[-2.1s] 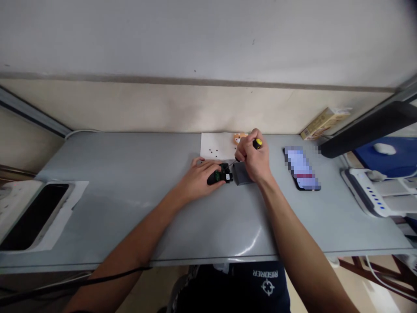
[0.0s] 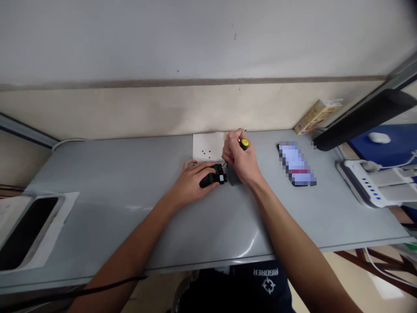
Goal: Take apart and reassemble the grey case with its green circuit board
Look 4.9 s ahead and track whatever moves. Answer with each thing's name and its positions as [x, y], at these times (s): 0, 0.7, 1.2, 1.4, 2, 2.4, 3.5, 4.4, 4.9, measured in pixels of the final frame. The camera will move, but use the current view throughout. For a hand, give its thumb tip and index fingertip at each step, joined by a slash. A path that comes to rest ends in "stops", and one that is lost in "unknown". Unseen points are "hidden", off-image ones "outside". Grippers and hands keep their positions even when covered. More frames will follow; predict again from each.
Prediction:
right hand: [232, 132]/[236, 144] [248, 125]/[233, 140] [235, 131]/[239, 144] [247, 126]/[231, 137] [246, 127]/[236, 140] [234, 133]/[241, 145] [236, 133]/[238, 144] [253, 126]/[231, 135] [236, 131]/[239, 142]

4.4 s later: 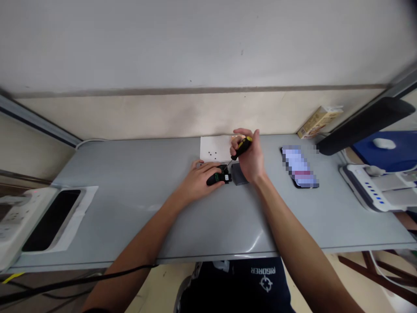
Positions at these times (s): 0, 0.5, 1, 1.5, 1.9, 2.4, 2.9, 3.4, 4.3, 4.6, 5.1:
right hand: [257, 129]/[237, 137] [242, 133]/[244, 144] [241, 135]/[241, 147] [236, 137]/[242, 145] [244, 133]/[239, 138] [248, 130]/[238, 137] [255, 126]/[241, 138] [248, 133]/[240, 146] [244, 134]/[243, 146] [259, 127]/[238, 137] [240, 136]/[240, 142]

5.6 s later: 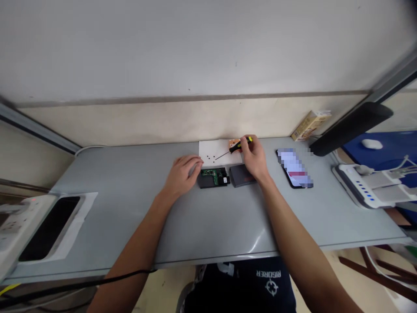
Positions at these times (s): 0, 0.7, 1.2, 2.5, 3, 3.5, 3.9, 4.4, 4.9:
black and yellow screwdriver: [237, 147] [228, 149] [229, 149] [228, 150] [228, 151] [228, 150] [227, 152] [226, 153] [223, 155]
right hand: [242, 138]/[240, 140] [237, 139]/[233, 143] [239, 138]/[234, 142] [238, 139]/[234, 143] [236, 140]/[232, 143] [237, 139]/[233, 143] [234, 141]/[231, 143] [232, 143]/[230, 145] [228, 146]/[227, 148]

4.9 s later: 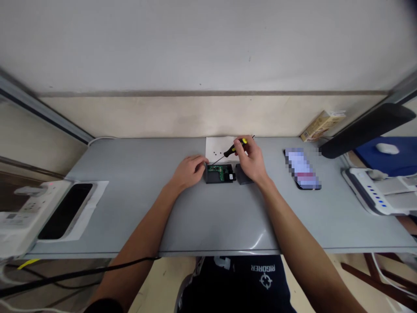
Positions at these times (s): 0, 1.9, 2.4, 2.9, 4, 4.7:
black and yellow screwdriver: [231, 151] [221, 154] [222, 155] [222, 155] [225, 151] [225, 153]
white power strip: [30, 216] hidden [13, 236] [21, 229] [35, 219] [35, 219]
right hand: [236, 142]/[235, 144] [221, 146]/[221, 146] [221, 146]/[221, 145] [222, 146]/[222, 146] [226, 145]/[225, 146] [224, 146]/[226, 148]

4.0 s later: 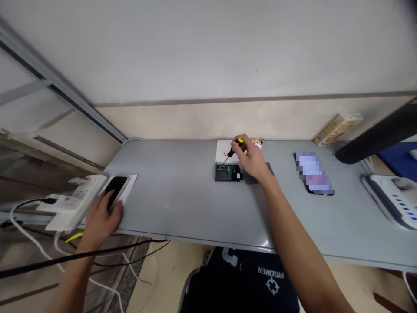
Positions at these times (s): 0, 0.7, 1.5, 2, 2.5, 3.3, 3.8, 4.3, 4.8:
black and yellow screwdriver: [233, 150] [232, 152] [223, 149] [233, 148] [228, 146] stops
right hand: [233, 144]/[233, 145] [232, 145]/[233, 147] [229, 132]/[223, 141] [229, 134]/[233, 140] [233, 133]/[234, 136] [241, 131]/[235, 136] stops

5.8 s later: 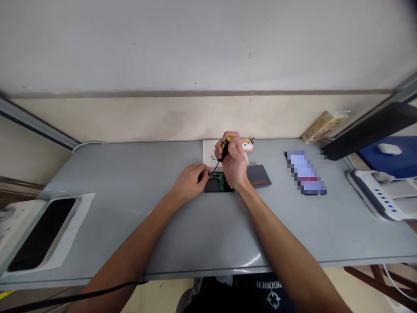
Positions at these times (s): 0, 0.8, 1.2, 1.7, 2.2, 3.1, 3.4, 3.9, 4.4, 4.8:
right hand: [232, 136]/[225, 142] [235, 136]/[226, 143] [235, 136]/[225, 143] [235, 136]/[225, 143] [235, 136]/[225, 143] [235, 136]/[225, 144] [236, 136]/[226, 143] [235, 136]/[224, 143] [236, 136]/[226, 143] [243, 132]/[232, 139]

